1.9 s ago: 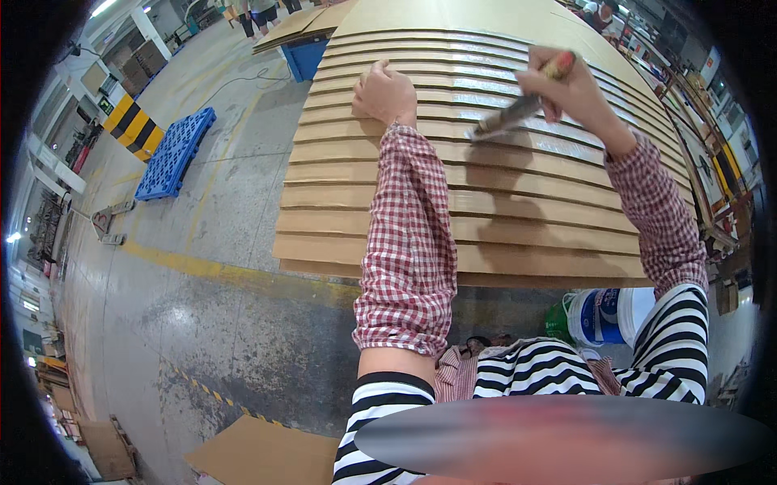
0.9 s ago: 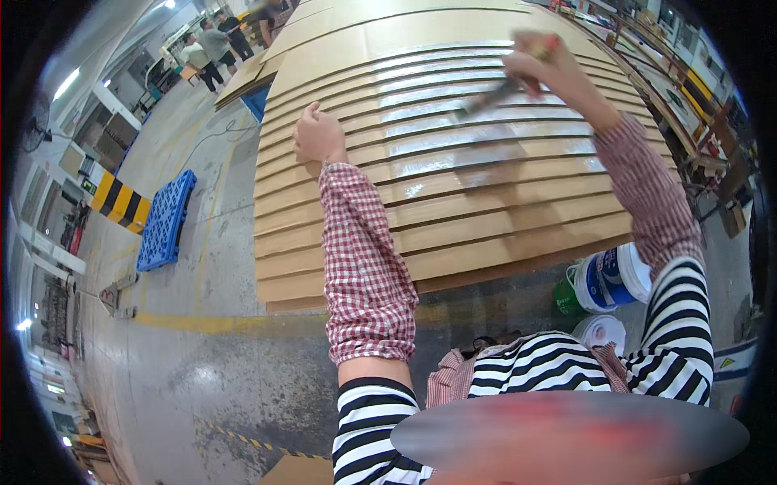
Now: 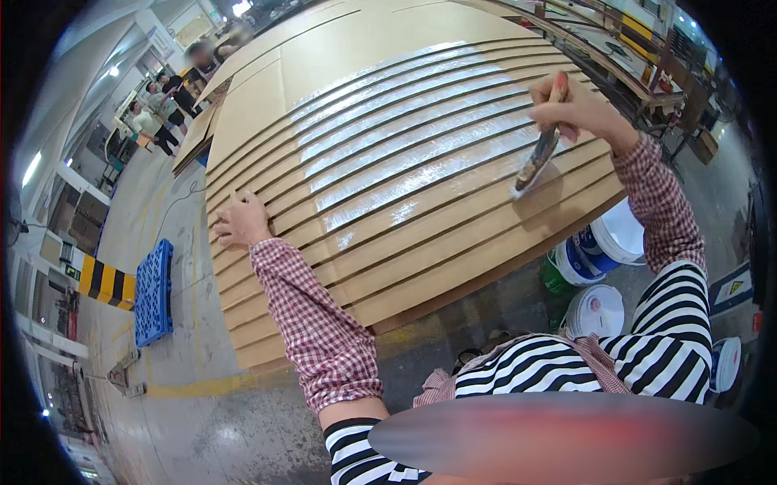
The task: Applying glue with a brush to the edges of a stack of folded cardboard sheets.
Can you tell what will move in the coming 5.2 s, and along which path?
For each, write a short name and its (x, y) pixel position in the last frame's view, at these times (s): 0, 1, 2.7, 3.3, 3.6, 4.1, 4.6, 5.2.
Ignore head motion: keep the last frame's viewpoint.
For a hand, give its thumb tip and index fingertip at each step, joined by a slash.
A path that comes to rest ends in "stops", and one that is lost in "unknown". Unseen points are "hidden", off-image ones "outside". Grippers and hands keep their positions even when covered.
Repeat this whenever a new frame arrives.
glue brush with red-tipped handle: (545, 143) (561, 121) (335, 150) (424, 204) (434, 132) (500, 139) (482, 177) (360, 200)
right hand: (529, 107)/(546, 112) (560, 92)/(573, 100) (335, 143)/(358, 141) (430, 195)/(454, 186) (434, 109)/(454, 115) (507, 119)/(524, 127) (473, 149)/(502, 153) (347, 210)/(389, 183)

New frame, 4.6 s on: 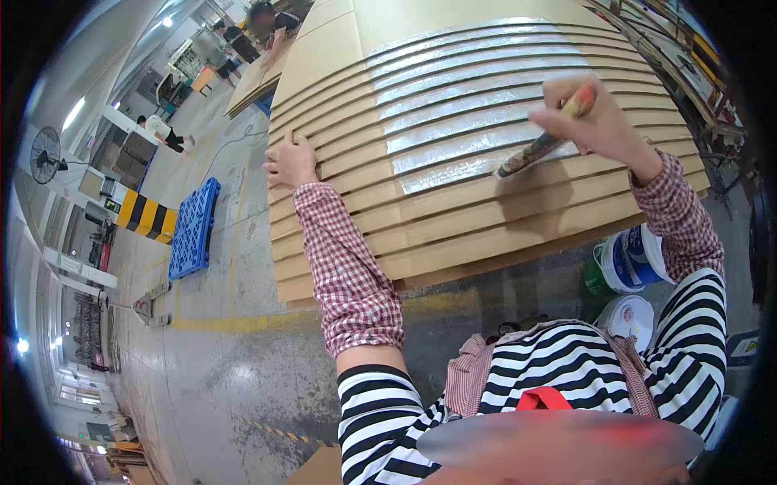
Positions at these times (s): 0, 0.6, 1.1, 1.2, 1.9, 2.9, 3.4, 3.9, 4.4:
glue brush with red-tipped handle: (544, 143) (419, 142) (439, 190) (468, 180) (391, 50) (550, 46) (642, 129) (656, 139) (549, 127)
right hand: (539, 113)/(567, 124) (404, 149)/(450, 131) (438, 203)/(474, 183) (459, 164)/(501, 156) (372, 35)/(395, 34) (537, 16)/(553, 33) (648, 96)/(654, 109) (660, 114)/(663, 125) (551, 128)/(577, 135)

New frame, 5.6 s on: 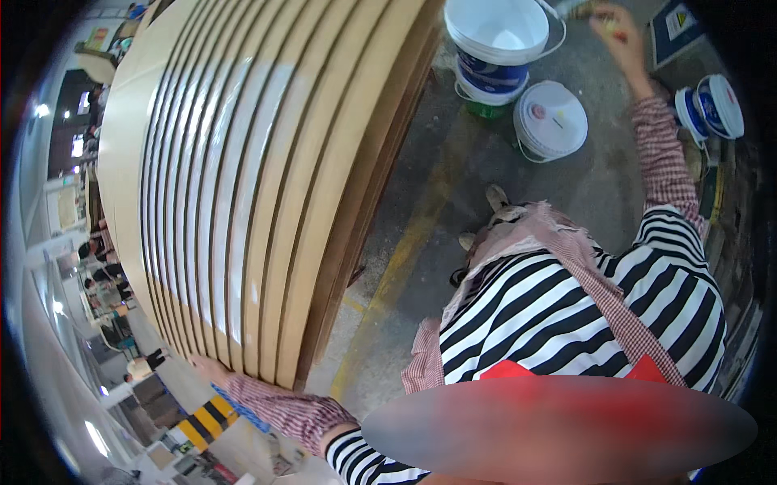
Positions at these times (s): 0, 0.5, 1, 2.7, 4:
glue brush with red-tipped handle: (585, 11) (522, 150) (544, 115) hidden (515, 147)
stack of folded cardboard sheets: (225, 164) (225, 164) (225, 164) (250, 183) (256, 184)
left hand: (188, 395)/(182, 392) (331, 400)/(321, 392) (265, 432)/(264, 431) (253, 426)/(265, 428) (259, 440)/(265, 433)
right hand: (569, 19)/(572, 17) (526, 154)/(522, 148) (515, 146)/(509, 142) outside outside

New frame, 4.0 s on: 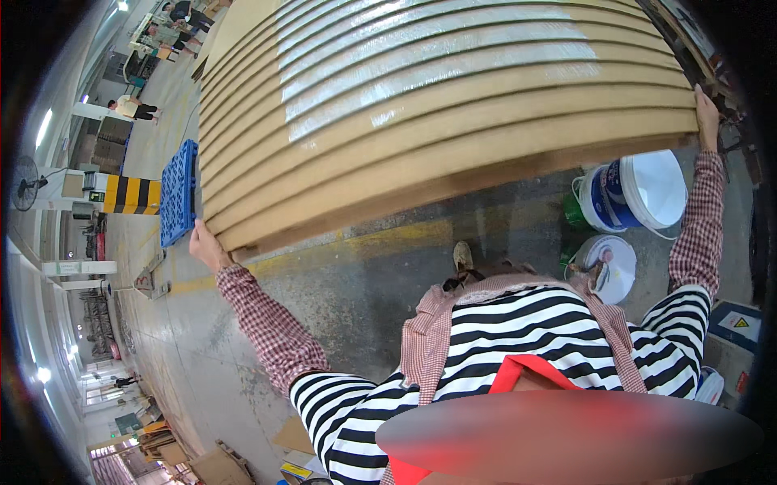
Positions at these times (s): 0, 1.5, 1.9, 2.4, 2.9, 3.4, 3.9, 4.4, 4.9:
stack of folded cardboard sheets: (425, 73) (410, 41) (409, 41) (410, 39) (414, 34) (416, 36) (421, 40) (402, 47) (403, 81)
left hand: (201, 220)/(211, 220) (206, 201)/(215, 209) (204, 204)/(210, 212) (200, 207)/(208, 217) (208, 196)/(218, 205) (219, 210)/(220, 221) (230, 199)/(230, 224) (210, 216)/(215, 234) (193, 212)/(206, 214)
right hand: (696, 85)/(694, 89) (677, 67)/(679, 72) (676, 65)/(676, 73) (683, 64)/(685, 69) (672, 64)/(675, 75) (680, 82)/(686, 85) (679, 74)/(672, 80) (678, 76)/(678, 86) (684, 77)/(686, 79)

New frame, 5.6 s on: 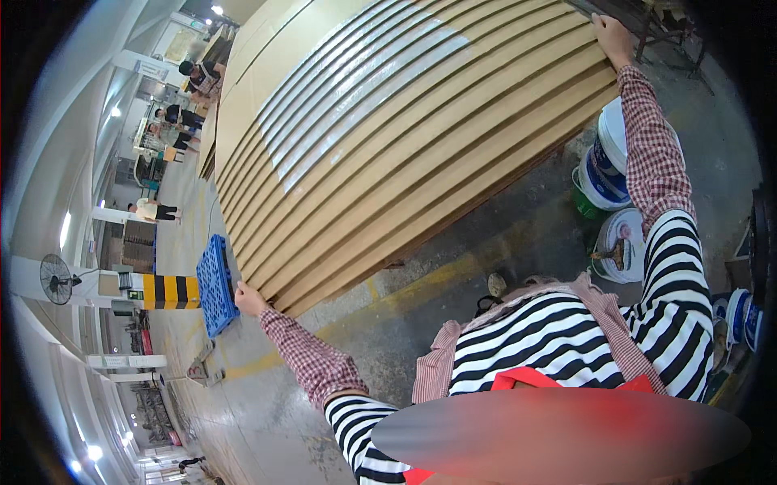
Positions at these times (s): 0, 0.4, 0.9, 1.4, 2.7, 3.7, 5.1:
stack of folded cardboard sheets: (370, 109) (369, 129) (360, 141) (348, 128) (373, 164) (344, 105) (341, 100)
left hand: (238, 282)/(244, 288) (236, 282)/(242, 288) (235, 283)/(240, 292) (252, 277)/(254, 285) (227, 278)/(234, 285) (233, 253)/(240, 260) (236, 251)/(238, 267)
right hand: (592, 14)/(598, 23) (586, 14)/(589, 12) (602, 6)/(606, 10) (593, 20)/(602, 17) (559, 8)/(568, 10) outside (556, 3)/(578, 16)

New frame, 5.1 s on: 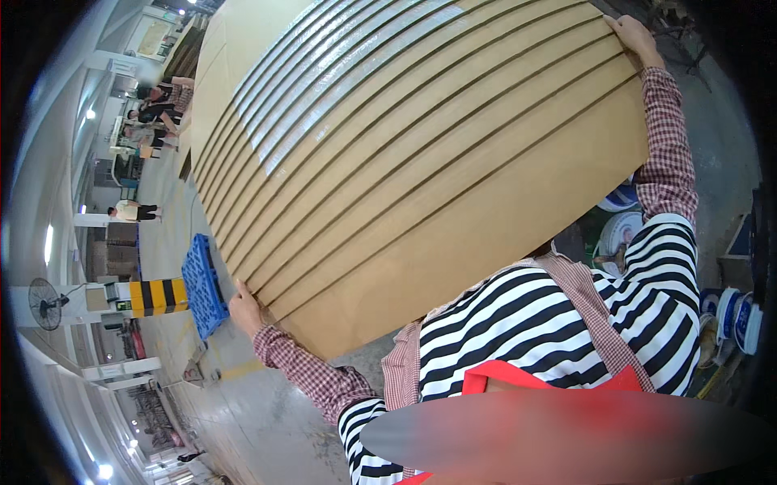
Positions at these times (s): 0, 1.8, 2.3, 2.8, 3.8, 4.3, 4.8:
stack of folded cardboard sheets: (370, 109) (393, 132) (388, 179) (423, 127) (399, 169) (401, 149) (394, 118)
left hand: (241, 280)/(244, 295) (260, 278)/(263, 288) (258, 274)/(267, 284) (252, 305)/(247, 301) (259, 321)/(252, 317) (253, 312)/(257, 314) (245, 320)/(240, 332)

